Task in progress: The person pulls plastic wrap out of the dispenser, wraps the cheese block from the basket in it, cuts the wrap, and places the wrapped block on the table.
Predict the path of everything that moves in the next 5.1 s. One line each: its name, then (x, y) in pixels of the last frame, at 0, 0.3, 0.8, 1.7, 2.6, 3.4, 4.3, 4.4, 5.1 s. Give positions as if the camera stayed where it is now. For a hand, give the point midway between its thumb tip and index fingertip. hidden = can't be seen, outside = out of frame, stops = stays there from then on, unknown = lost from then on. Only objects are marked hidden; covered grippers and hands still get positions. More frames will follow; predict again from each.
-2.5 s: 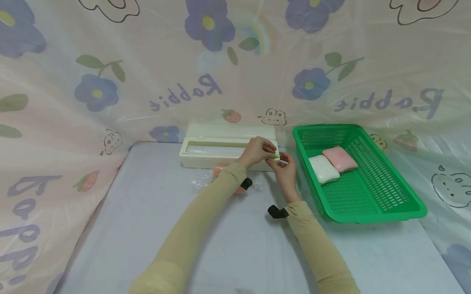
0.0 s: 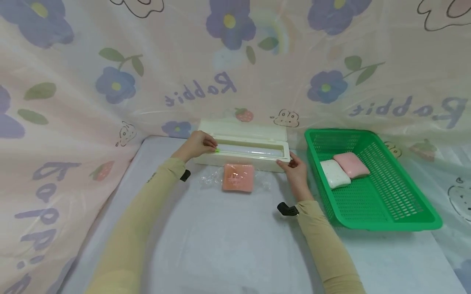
pink cheese block in plastic wrap: (238, 178) (238, 178) (238, 178) (240, 177) (241, 199) stops
green cutter slider: (217, 150) (211, 149) (196, 148) stops
left hand: (218, 148) (210, 147) (195, 146) (215, 169) (214, 189) (225, 202) (229, 192) stops
right hand: (286, 156) (287, 155) (286, 155) (267, 174) (270, 200) (261, 173) (258, 209) (260, 209) (247, 216)

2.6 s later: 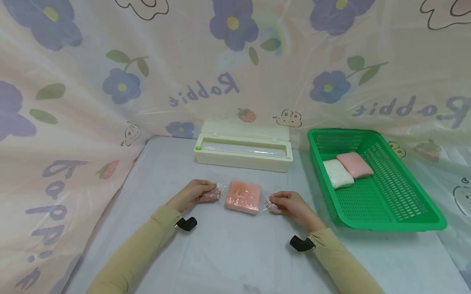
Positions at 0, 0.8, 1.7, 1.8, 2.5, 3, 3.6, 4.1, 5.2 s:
left hand: (217, 189) (228, 200) (232, 191) stops
right hand: (273, 200) (263, 172) (260, 208) (263, 208) (249, 215) (247, 211) (245, 198) (256, 199) (243, 220)

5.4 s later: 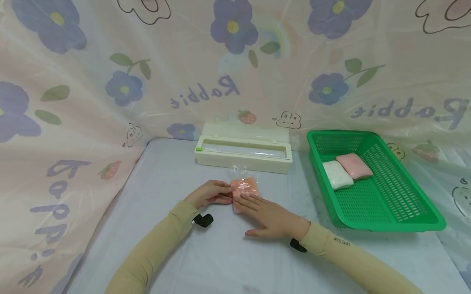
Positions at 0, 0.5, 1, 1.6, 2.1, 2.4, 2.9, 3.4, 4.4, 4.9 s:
left hand: (235, 191) (235, 191) (235, 191) (236, 190) (236, 191) (234, 181) (233, 178) (230, 190) (235, 165) (234, 172)
right hand: (243, 220) (263, 203) (251, 214) (245, 217) (242, 217) (254, 213) (260, 224) (266, 199) (274, 199) (263, 201)

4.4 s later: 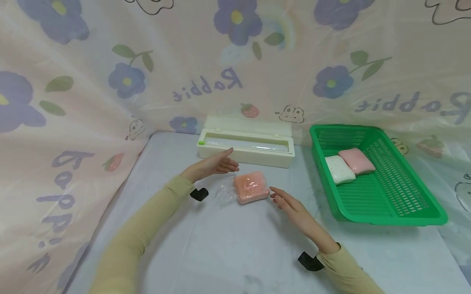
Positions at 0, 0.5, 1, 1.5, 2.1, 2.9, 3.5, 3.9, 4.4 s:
left hand: (237, 159) (236, 166) (230, 182) (235, 184) stops
right hand: (276, 193) (265, 195) (262, 185) (266, 204) (244, 219) (253, 216) (252, 190) (250, 187) (249, 187)

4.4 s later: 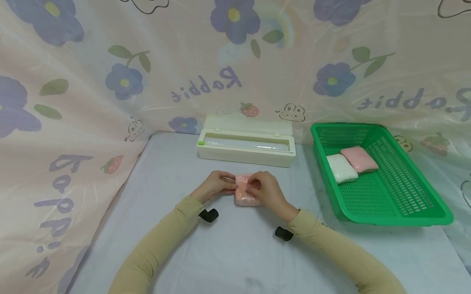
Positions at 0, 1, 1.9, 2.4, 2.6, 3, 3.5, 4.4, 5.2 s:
pink cheese block in plastic wrap: (248, 190) (248, 190) (248, 191) (247, 190) (247, 190) (246, 181) (248, 188) (200, 179) (180, 172)
left hand: (238, 184) (239, 183) (239, 183) (239, 183) (239, 182) (237, 177) (240, 183) (194, 174) (169, 169)
right hand: (249, 187) (240, 204) (244, 193) (242, 198) (243, 196) (252, 182) (257, 178) (224, 179) (201, 173)

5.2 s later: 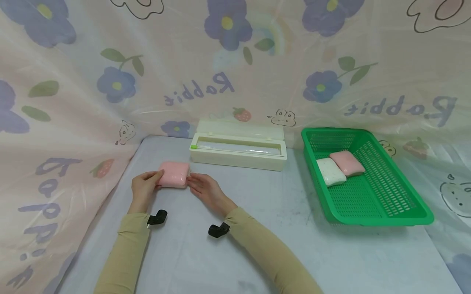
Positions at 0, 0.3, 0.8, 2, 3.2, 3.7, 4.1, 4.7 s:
left hand: (162, 172) (157, 173) (154, 169) (204, 145) (210, 147) (211, 148) (212, 146) (213, 145)
right hand: (195, 176) (193, 175) (199, 177) (283, 144) (275, 155) (275, 155) (275, 152) (275, 151)

